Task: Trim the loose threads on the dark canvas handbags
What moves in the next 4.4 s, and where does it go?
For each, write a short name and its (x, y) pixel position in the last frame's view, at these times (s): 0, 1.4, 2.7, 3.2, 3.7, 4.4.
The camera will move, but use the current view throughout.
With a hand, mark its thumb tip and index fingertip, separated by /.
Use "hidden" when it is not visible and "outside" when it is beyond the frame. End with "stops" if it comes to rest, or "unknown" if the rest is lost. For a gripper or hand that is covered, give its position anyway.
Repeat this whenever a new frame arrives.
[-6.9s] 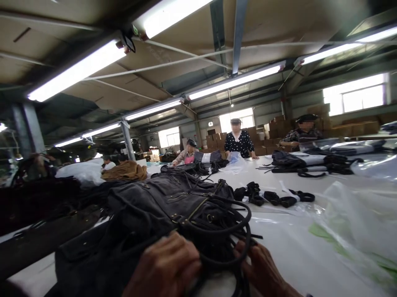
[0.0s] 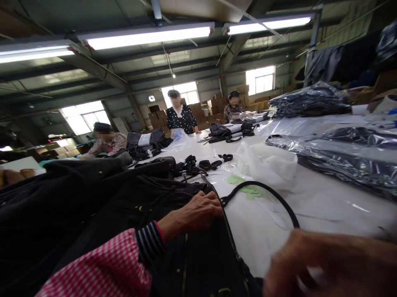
dark canvas handbag with tan lining: (186, 243) (176, 247) (177, 228) (177, 239) (175, 240) (175, 251)
left hand: (207, 217)/(218, 220) (179, 249)/(190, 243) (178, 233)/(196, 227) (177, 239)/(190, 243) (180, 239)/(188, 243) (186, 229)/(186, 239)
right hand: (288, 288)/(269, 283) (234, 223)/(227, 230) (206, 237)/(207, 235) (232, 180)/(232, 182) (230, 180)/(231, 182) (210, 214)/(206, 213)

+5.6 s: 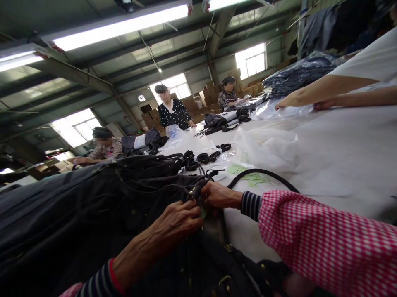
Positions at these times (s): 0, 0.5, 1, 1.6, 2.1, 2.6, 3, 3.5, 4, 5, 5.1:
dark canvas handbag with tan lining: (186, 247) (187, 247) (183, 248) (187, 261) (188, 259) (191, 243) (189, 228) (187, 231) (193, 232) (205, 250) (205, 251)
left hand: (195, 225)/(196, 230) (194, 226)/(194, 230) (191, 224)/(191, 231) (196, 239)/(192, 243) (192, 234)/(193, 240) (206, 201)/(206, 205) (192, 208)/(196, 207) (193, 205)/(199, 206) (198, 203)/(201, 207) stops
right hand: (209, 205)/(206, 206) (201, 213)/(199, 210) unknown

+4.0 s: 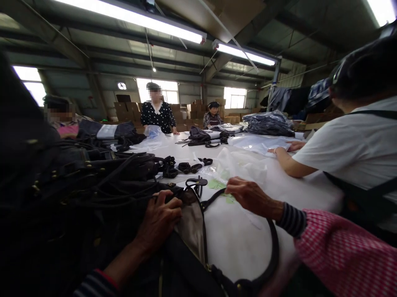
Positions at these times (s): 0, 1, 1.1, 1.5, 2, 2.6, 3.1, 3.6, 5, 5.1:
dark canvas handbag with tan lining: (164, 252) (174, 274) (174, 276) (175, 281) (174, 280) (171, 279) (168, 286) (171, 286) (168, 262) (168, 261)
left hand: (177, 216)/(179, 221) (178, 216)/(178, 221) (178, 216)/(178, 220) (178, 216)/(179, 220) (177, 215)/(179, 217) (175, 211)/(175, 215) (172, 213)/(173, 215) (173, 214)/(175, 214) (178, 214)/(181, 204) (174, 219)/(181, 208)
right hand: (232, 195)/(226, 201) outside outside (255, 248)/(259, 257) (236, 212)/(236, 216) (235, 219)/(237, 219) (185, 233)/(181, 223) (183, 230)/(181, 219) (181, 221)/(180, 220) (181, 220)/(182, 220)

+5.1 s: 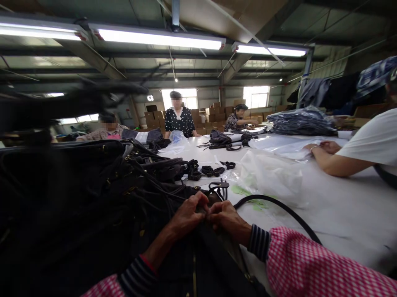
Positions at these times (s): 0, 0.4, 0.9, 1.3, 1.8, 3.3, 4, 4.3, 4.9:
dark canvas handbag with tan lining: (198, 256) (199, 260) (200, 265) (201, 264) (197, 248) (204, 270) stops
bundled black shoulder strap with white wrap: hidden hidden hidden hidden hidden (286, 251) (272, 247) (270, 247) (259, 248)
left hand: (202, 218)/(208, 207) (205, 218)/(208, 218) (207, 218)/(211, 217) (207, 218)/(210, 218) (206, 219)/(209, 220) (207, 215)/(208, 216) stops
right hand: (209, 219)/(209, 219) (209, 219)/(209, 218) (212, 218)/(211, 216) (215, 221)/(212, 211) (218, 195)/(217, 194) (257, 217)/(255, 215) (242, 210)/(240, 208) (239, 211)/(237, 208) (227, 204)/(226, 206)

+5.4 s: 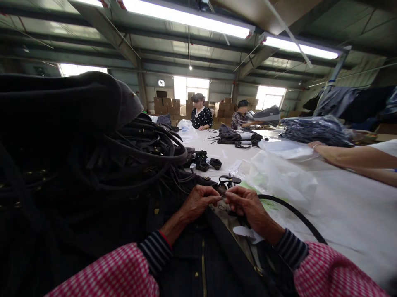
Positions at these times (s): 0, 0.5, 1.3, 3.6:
left hand: (222, 199)/(222, 203) (224, 201)/(224, 205) (221, 202)/(222, 207) (229, 222)/(233, 233)
right hand: (227, 194)/(227, 197) (224, 197)/(226, 201) (221, 202)/(224, 206) (211, 203)/(208, 202)

